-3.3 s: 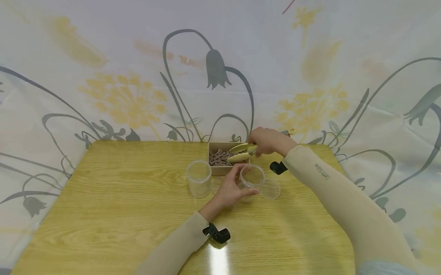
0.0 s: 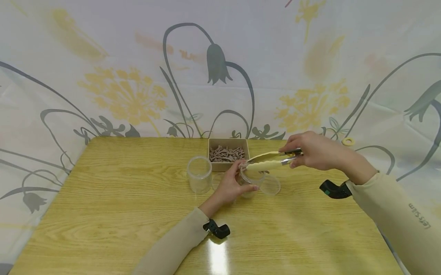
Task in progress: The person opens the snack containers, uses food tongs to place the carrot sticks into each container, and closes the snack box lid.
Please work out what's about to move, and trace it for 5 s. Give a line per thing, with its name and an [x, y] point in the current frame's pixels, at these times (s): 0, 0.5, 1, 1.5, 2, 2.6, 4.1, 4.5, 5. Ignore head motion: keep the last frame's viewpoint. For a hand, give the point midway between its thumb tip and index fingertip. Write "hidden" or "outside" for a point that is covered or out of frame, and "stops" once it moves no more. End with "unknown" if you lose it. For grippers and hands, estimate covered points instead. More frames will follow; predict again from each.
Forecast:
yellow food tongs: [288, 157] [284, 157] [277, 155] [279, 154] [284, 145] [271, 142] [250, 147] [251, 145] [258, 140]
bunch of brown snack sticks: [255, 164] [254, 168] [252, 170] [252, 179] stops
right hand: [285, 161] [282, 162] [276, 161] [279, 157] [281, 150] [268, 146] [251, 150] [252, 148] [256, 144]

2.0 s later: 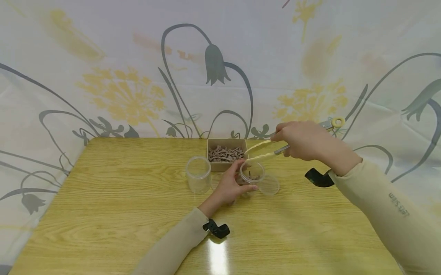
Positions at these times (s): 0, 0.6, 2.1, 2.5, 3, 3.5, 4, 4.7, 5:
yellow food tongs: [283, 145] [269, 142] [249, 147] [250, 145] [256, 140] [258, 135] [259, 134] [259, 138] [262, 134]
bunch of brown snack sticks: hidden hidden [229, 155] [230, 154] [231, 148] [230, 141] [231, 139] [231, 144] [231, 140]
right hand: [279, 150] [267, 146] [250, 150] [251, 148] [255, 144] [258, 138] [259, 137] [260, 142] [262, 138]

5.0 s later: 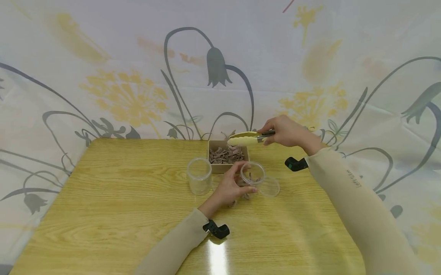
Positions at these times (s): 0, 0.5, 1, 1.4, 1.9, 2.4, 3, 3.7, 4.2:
yellow food tongs: [263, 136] [282, 136] [293, 152] [291, 159] [287, 160] [282, 159] [283, 158] [285, 148] [271, 145]
bunch of brown snack sticks: [232, 141] [245, 143] [252, 159] [255, 169] [254, 171] [252, 172] [252, 173] [251, 180] [251, 180]
right hand: [263, 139] [281, 139] [291, 155] [289, 162] [285, 164] [280, 163] [281, 163] [282, 153] [269, 149]

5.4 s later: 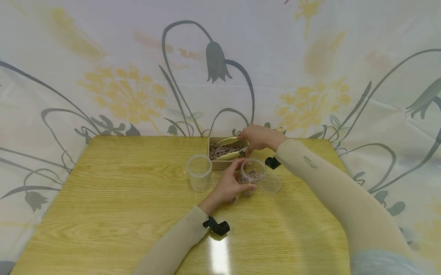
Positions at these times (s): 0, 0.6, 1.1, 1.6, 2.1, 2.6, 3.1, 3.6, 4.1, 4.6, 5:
yellow food tongs: [244, 145] [251, 144] [251, 146] [254, 142] [263, 140] [267, 141] [274, 140] [291, 140] [297, 154] [291, 155] [284, 152]
bunch of brown snack sticks: hidden hidden hidden [229, 150] [234, 147] [236, 147] [240, 144] [250, 144] [254, 161] [250, 165] [249, 166]
right hand: [243, 148] [251, 147] [252, 147] [255, 146] [262, 144] [265, 145] [273, 143] [288, 143] [294, 157] [287, 159] [282, 157]

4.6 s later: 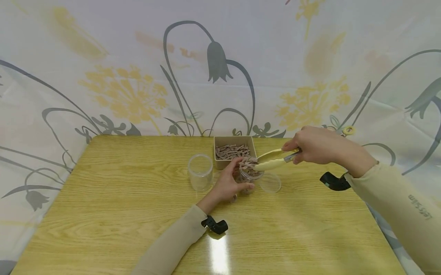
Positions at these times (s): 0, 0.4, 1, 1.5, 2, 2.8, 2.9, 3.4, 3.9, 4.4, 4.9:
yellow food tongs: [291, 154] [284, 152] [276, 153] [284, 145] [286, 139] [274, 147] [273, 148] [271, 151] [271, 152] [268, 150] [258, 147]
left hand: [252, 171] [253, 171] [253, 171] [253, 171] [253, 172] [246, 168] [244, 168] [207, 157] [206, 164] stops
right hand: [288, 159] [283, 157] [278, 158] [281, 151] [283, 143] [272, 148] [271, 150] [269, 153] [269, 154] [268, 151] [256, 147]

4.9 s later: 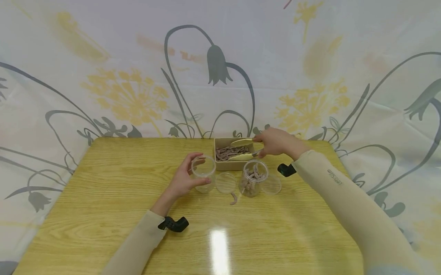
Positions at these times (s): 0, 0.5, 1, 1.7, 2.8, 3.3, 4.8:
yellow food tongs: [258, 148] [252, 149] [253, 149] [262, 139] [248, 137] [241, 144] [233, 149]
bunch of brown snack sticks: hidden hidden [230, 154] [234, 145] [212, 145] [204, 159] [204, 179]
right hand: [256, 149] [254, 152] [254, 152] [263, 143] [248, 141] [238, 143] [235, 149]

